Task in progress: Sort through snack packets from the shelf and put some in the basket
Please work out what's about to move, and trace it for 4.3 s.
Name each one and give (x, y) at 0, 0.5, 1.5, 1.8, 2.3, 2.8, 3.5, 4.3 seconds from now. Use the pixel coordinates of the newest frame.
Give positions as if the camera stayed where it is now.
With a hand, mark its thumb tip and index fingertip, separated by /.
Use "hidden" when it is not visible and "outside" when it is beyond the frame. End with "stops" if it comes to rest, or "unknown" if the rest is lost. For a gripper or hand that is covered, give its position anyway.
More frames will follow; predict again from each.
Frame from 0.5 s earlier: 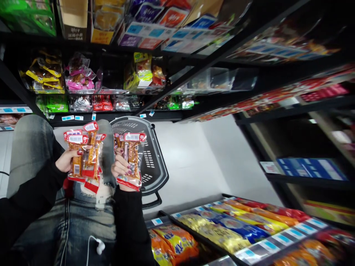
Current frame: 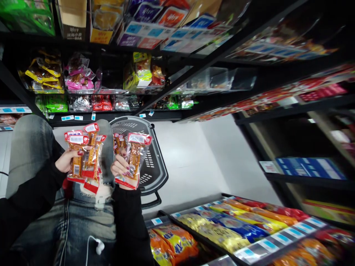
bunch of red-edged snack packets: (85, 155) (88, 155) (88, 156) (88, 152) (87, 145) (85, 144) (91, 152) (88, 151)
red-edged snack packet: hidden hidden (81, 163) (83, 164) (85, 160) (93, 161) (128, 172) (160, 178)
left hand: (83, 154)/(89, 148) (88, 156)/(92, 148) (85, 155)/(94, 149) (87, 154)/(92, 147) (81, 149)/(89, 145) (72, 147)/(93, 144) (82, 153)/(96, 146) (77, 148)/(94, 140)
right hand: (129, 151)/(124, 157) (107, 149)/(96, 145) (106, 148)/(102, 157) (90, 156)/(96, 151) (82, 164)/(94, 147) (91, 164)/(94, 152) (129, 158)/(128, 156) (157, 167)/(162, 153)

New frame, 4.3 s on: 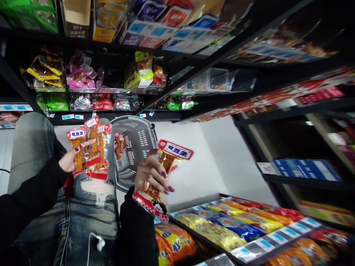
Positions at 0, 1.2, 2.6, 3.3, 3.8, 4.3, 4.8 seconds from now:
bunch of red-edged snack packets: (90, 149) (96, 153) (109, 155) (108, 155) (109, 154) (102, 156) (98, 155)
red-edged snack packet: (162, 176) (111, 153) hidden hidden hidden hidden hidden
red-edged snack packet: (78, 154) (81, 162) (71, 140) (81, 154) (89, 157) (97, 157) (94, 156)
left hand: (80, 146)/(96, 138) (85, 155)/(96, 155) (58, 127)/(75, 126) (84, 146)/(79, 146) (90, 155)/(82, 154) (98, 151)/(84, 135) (96, 149)/(91, 145)
right hand: (158, 165)/(164, 151) (102, 156)/(112, 142) (109, 161)/(111, 151) (109, 161)/(111, 152) (105, 161)/(110, 151) (99, 163)/(108, 146) (97, 158)/(104, 144)

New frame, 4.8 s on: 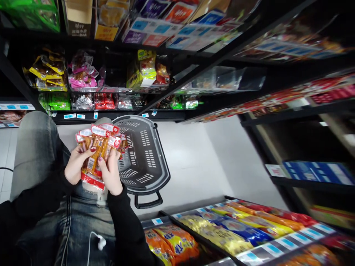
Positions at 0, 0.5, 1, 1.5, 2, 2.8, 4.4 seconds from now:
bunch of red-edged snack packets: (99, 154) (99, 147) (92, 149) (93, 147) (94, 148) (91, 147) (91, 159)
left hand: (97, 147)/(92, 144) (91, 141)/(91, 138) (92, 151)/(94, 142) (90, 150)/(94, 145) (92, 149)/(92, 138) (90, 147)/(90, 138) (87, 157)/(95, 153)
right hand: (98, 157)/(105, 143) (93, 158)/(101, 141) (90, 161)/(95, 140) (96, 156)/(95, 148) (98, 153)/(99, 144) (97, 158)/(97, 147) (102, 145)/(97, 144)

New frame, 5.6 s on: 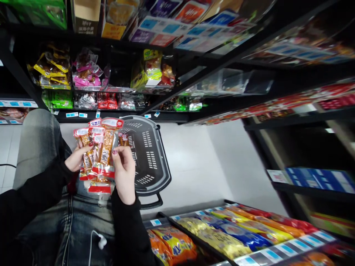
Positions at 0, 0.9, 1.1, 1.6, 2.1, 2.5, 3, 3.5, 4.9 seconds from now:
bunch of red-edged snack packets: (93, 154) (91, 163) (89, 161) (91, 159) (91, 159) (90, 159) (88, 152) (88, 148) (90, 156)
red-edged snack packet: (108, 148) (139, 147) (138, 146) (112, 148) hidden hidden hidden hidden hidden
red-edged snack packet: hidden (90, 174) (87, 173) (84, 176) (84, 177) (80, 178) (92, 169) (123, 161) (130, 152)
left hand: (94, 146)/(95, 141) (88, 153)/(96, 152) (87, 151)/(93, 152) (86, 154)/(96, 155) (87, 156)/(98, 159) (83, 159)/(97, 159) (90, 150)/(94, 145) (90, 149)/(95, 141) (83, 156)/(97, 153)
right hand: (115, 151)/(112, 154) (132, 152)/(131, 153) (131, 149)/(132, 151) (111, 145)/(106, 150) (104, 146)/(100, 154) (103, 151)/(105, 159) (88, 170)/(101, 166) (117, 164)/(122, 156) (131, 154)/(127, 156)

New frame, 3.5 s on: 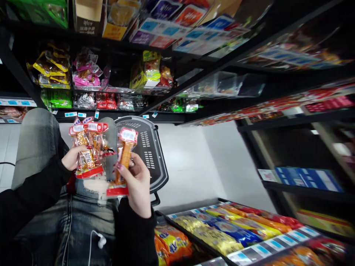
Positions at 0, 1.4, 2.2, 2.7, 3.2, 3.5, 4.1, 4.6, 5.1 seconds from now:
bunch of red-edged snack packets: (89, 148) (90, 156) (92, 160) (95, 154) (91, 154) (88, 148) (91, 150) (91, 150) (93, 160)
red-edged snack packet: (124, 161) (130, 152) (108, 160) hidden hidden hidden hidden hidden hidden
red-edged snack packet: hidden hidden hidden hidden (103, 152) (125, 157) (147, 164) (151, 157) (115, 158)
left hand: (90, 149)/(95, 141) (84, 156)/(97, 153) (85, 166)/(97, 163) (96, 155)/(96, 146) (94, 154)/(96, 144) (88, 147)/(96, 144) (86, 150)/(95, 144) (86, 150)/(97, 147) (84, 169)/(101, 160)
right hand: (118, 164)/(122, 156) (131, 154)/(127, 156) (108, 152)/(116, 162) (102, 160)/(107, 164) (108, 159)/(107, 163) (130, 167)/(128, 170) (144, 164)/(146, 156) (147, 160)/(157, 148) (118, 151)/(112, 147)

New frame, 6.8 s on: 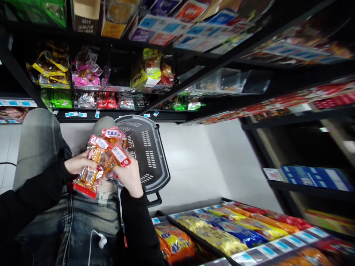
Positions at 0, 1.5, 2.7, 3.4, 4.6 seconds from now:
bunch of red-edged snack packets: (100, 161) (97, 157) (94, 158) (93, 156) (99, 156)
red-edged snack packet: hidden (105, 155) (142, 159) (133, 156) (108, 155)
left hand: (100, 171)/(108, 160) (98, 155)/(103, 146) (89, 154)/(102, 150) (87, 150)/(93, 150) (88, 151)/(101, 147)
right hand: (111, 161)/(113, 156) (108, 156)/(109, 163) (134, 156)/(140, 159) (141, 154)/(139, 159) (111, 150)/(102, 151)

